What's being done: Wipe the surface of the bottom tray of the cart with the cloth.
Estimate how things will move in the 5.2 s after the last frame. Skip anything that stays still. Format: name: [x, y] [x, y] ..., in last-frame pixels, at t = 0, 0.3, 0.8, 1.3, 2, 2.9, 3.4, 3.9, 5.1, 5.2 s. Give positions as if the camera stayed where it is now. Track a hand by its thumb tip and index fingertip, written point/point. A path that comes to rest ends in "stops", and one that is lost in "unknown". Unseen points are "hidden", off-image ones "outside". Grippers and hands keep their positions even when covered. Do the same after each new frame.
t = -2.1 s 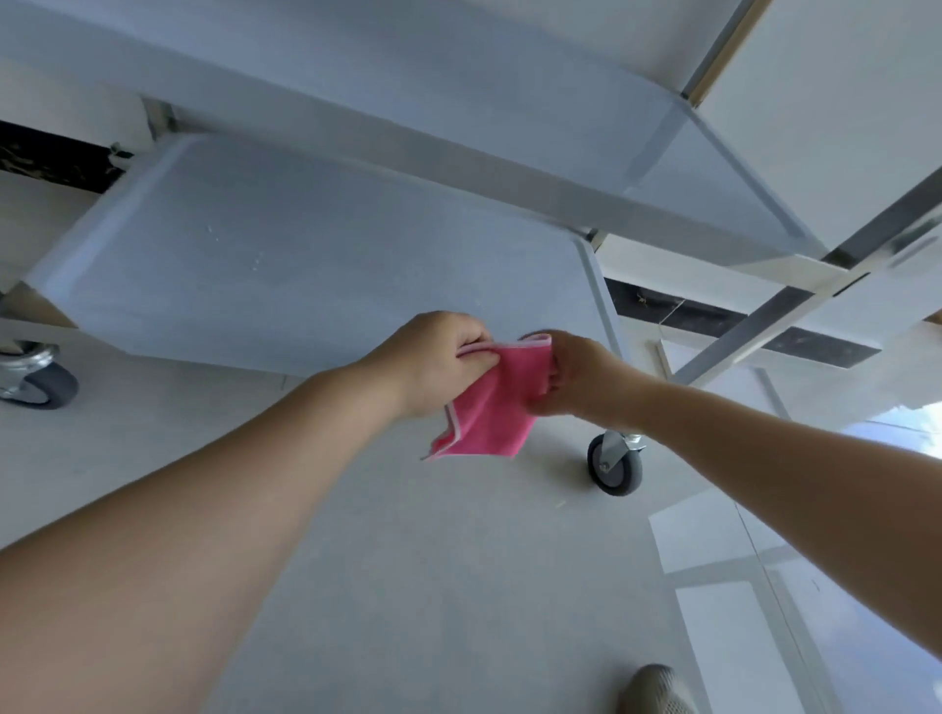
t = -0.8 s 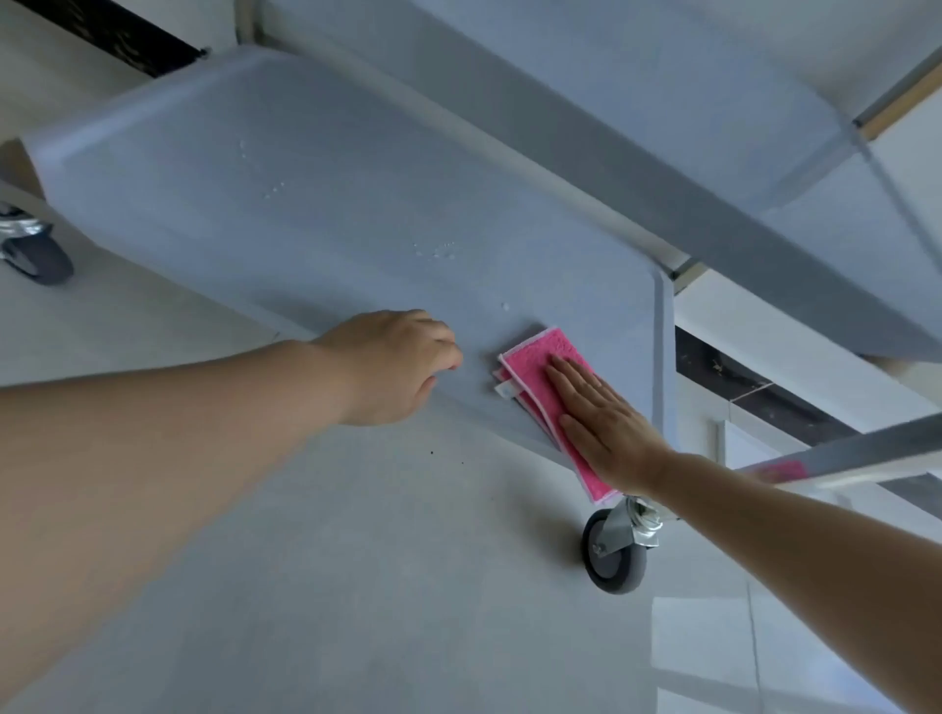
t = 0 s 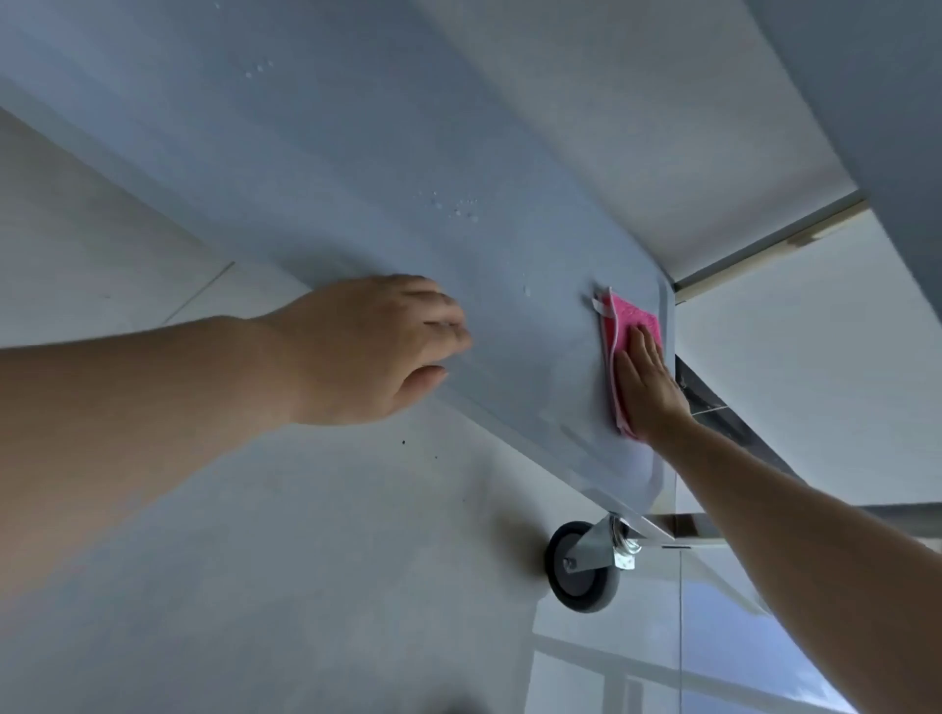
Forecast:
pink cleaning cloth: [629, 359] [639, 312] [641, 285] [581, 339] [521, 373] [573, 221] [508, 231] [398, 303] [478, 135] [481, 124]
left hand: [442, 363]/[462, 338] [408, 355]/[429, 337] [395, 348]/[432, 334] [406, 336]/[447, 321] [319, 310]/[336, 278] [248, 246]/[273, 225] [241, 253]/[267, 230] [251, 225]/[293, 207] [66, 109]/[89, 68] [50, 101]/[89, 65]
right hand: [619, 354]/[633, 324] [625, 305]/[628, 283] [624, 289]/[625, 250] [562, 323]/[564, 282] [507, 365]/[486, 306] [552, 193]/[555, 166] [490, 216]/[489, 175] [372, 286]/[361, 217] [450, 102]/[449, 74] [453, 94]/[454, 64]

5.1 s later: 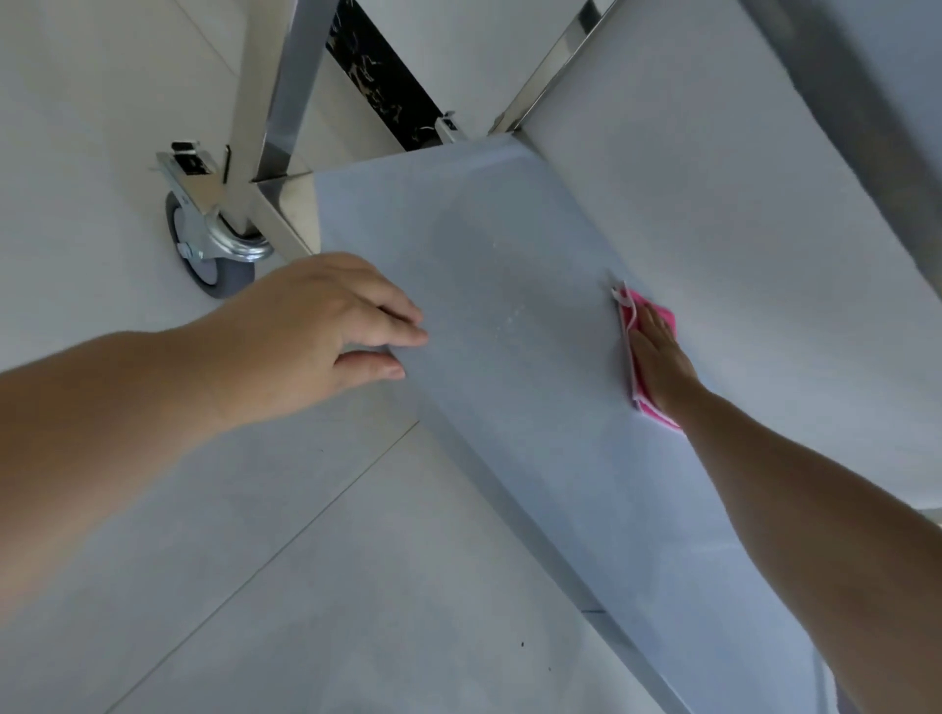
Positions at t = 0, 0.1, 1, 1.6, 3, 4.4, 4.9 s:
pink cleaning cloth: [651, 356] [652, 345] [557, 369] [487, 409] [521, 195] [389, 380] [404, 389]
left hand: [412, 369]/[427, 332] [406, 365]/[428, 330] [405, 364]/[432, 328] [366, 321]/[399, 273] [356, 303]/[380, 267] [47, 346]/[162, 339] [142, 345]/[230, 343]
right hand: [633, 328]/[632, 300] [634, 318]/[635, 291] [538, 340]/[536, 295] [463, 394]/[458, 324] [491, 220]/[498, 157] [368, 377]/[333, 291] [408, 382]/[413, 372]

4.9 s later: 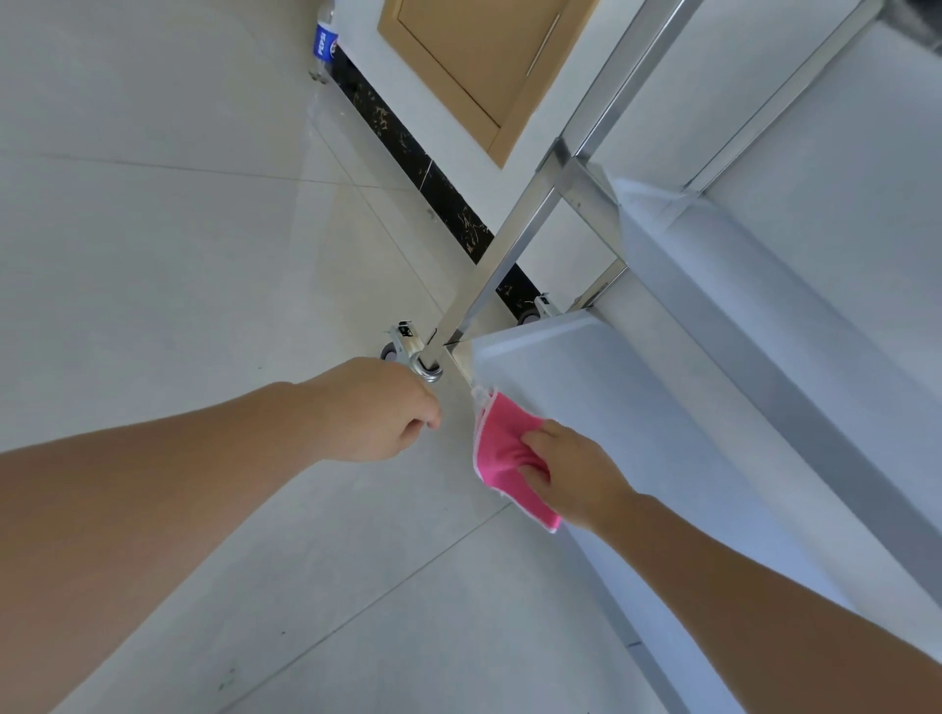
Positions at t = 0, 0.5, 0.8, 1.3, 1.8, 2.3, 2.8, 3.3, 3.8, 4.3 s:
pink cleaning cloth: [514, 458] [459, 416] [438, 372] [502, 218] [557, 210] [492, 286] [458, 318] [435, 375] [437, 359] [457, 378]
left hand: [422, 414]/[445, 419] [434, 381]/[441, 378] [408, 325]/[425, 320] [474, 178]/[466, 176] [550, 207]/[539, 161] [493, 290]/[500, 249] [463, 332]/[468, 307] [438, 361]/[443, 354] [447, 366]/[429, 339] [486, 383]/[449, 368]
right hand: [517, 452]/[519, 450] [445, 407]/[449, 364] [438, 360]/[453, 348] [548, 196]/[522, 194] [570, 277]/[536, 266] [523, 412]/[501, 407] [462, 384]/[426, 349] [452, 365]/[431, 327] [539, 460]/[517, 438] [684, 616]/[649, 586]

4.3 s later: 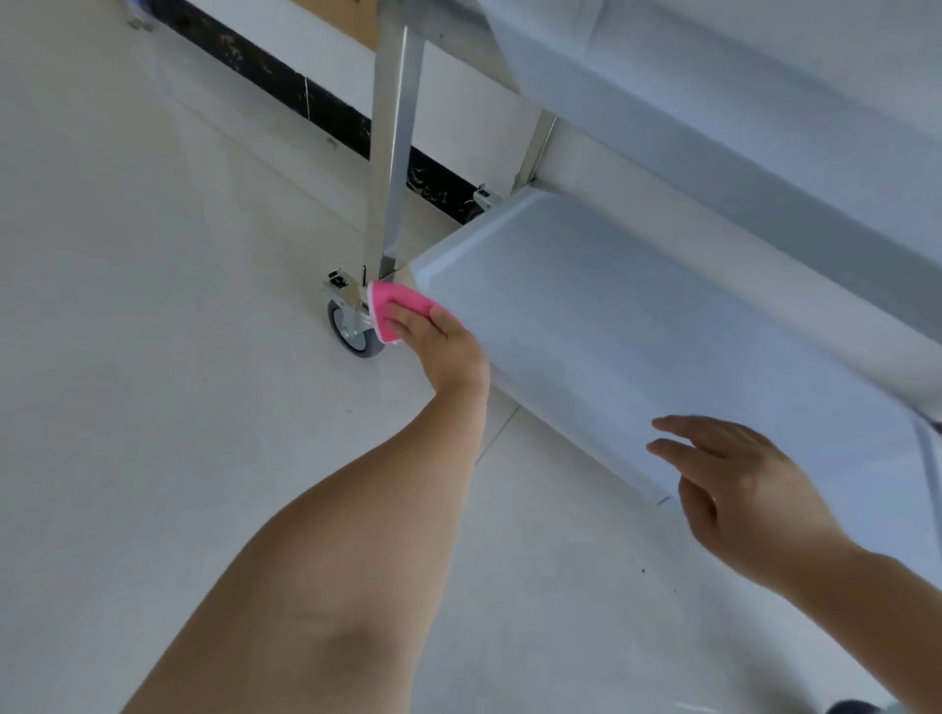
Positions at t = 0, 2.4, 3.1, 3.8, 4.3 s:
pink cleaning cloth: [402, 312] [844, 632] [847, 641] outside outside
left hand: [433, 307]/[390, 305] [862, 622]/[797, 608] [816, 681]/[833, 633] outside outside
right hand: [697, 465]/[657, 448] outside/[833, 673] [850, 681]/[811, 618] outside outside

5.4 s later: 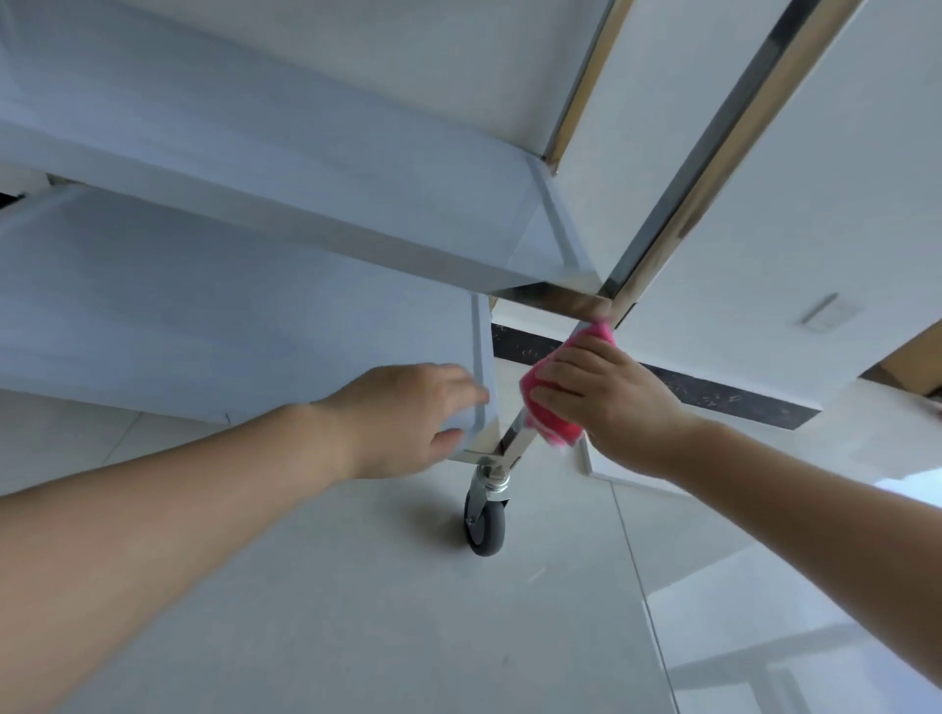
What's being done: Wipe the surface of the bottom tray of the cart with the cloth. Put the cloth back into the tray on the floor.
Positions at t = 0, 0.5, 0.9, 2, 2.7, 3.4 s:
pink cleaning cloth: [565, 383] outside hidden hidden outside [674, 423]
left hand: [468, 427]/[493, 394] outside unknown
right hand: [564, 399]/[532, 385] outside unknown

